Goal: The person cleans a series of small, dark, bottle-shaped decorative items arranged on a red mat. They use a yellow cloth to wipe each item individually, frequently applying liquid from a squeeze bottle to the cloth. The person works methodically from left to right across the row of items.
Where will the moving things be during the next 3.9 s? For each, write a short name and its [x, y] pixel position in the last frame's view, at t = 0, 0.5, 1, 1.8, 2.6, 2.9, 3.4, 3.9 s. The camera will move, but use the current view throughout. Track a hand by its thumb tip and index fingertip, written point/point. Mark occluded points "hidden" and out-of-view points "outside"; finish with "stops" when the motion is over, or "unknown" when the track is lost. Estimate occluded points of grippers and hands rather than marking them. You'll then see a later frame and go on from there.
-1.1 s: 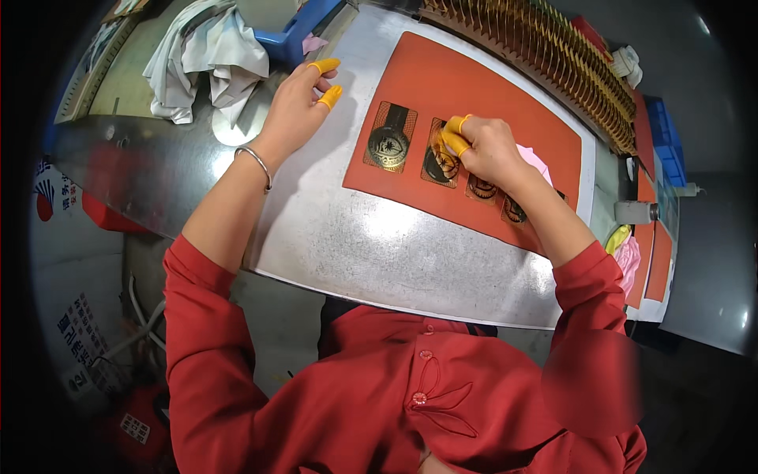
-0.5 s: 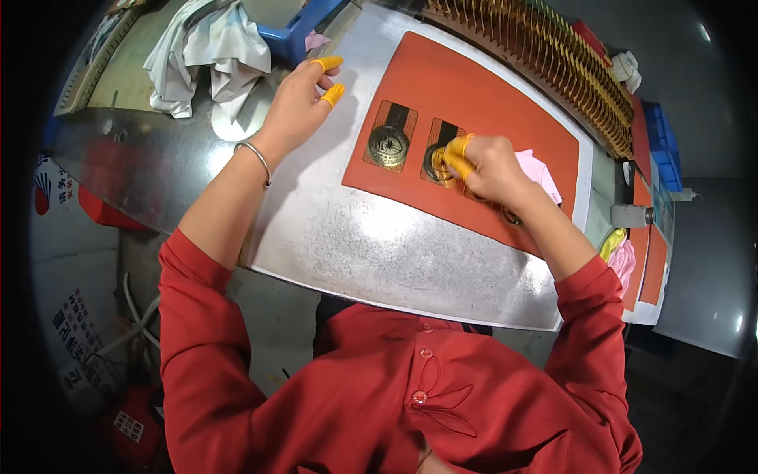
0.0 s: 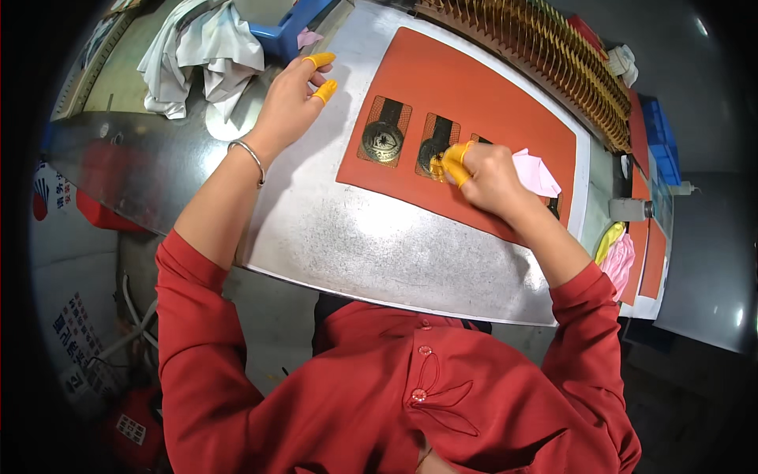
pink wiping cloth: [534, 173] [538, 177] [533, 174] [537, 170] [537, 159] [535, 158] [493, 50] outside
left hand: [326, 86]/[329, 64] [326, 85]/[330, 61] [327, 86]/[331, 62] [325, 87]/[329, 62] [328, 87]/[329, 67] [327, 88]/[328, 70] [234, 17]/outside outside
right hand: [448, 172]/[451, 164] [452, 170]/[455, 166] [447, 165]/[450, 161] [449, 135]/[451, 126] [450, 121]/[453, 120] [448, 126]/[449, 118] outside outside

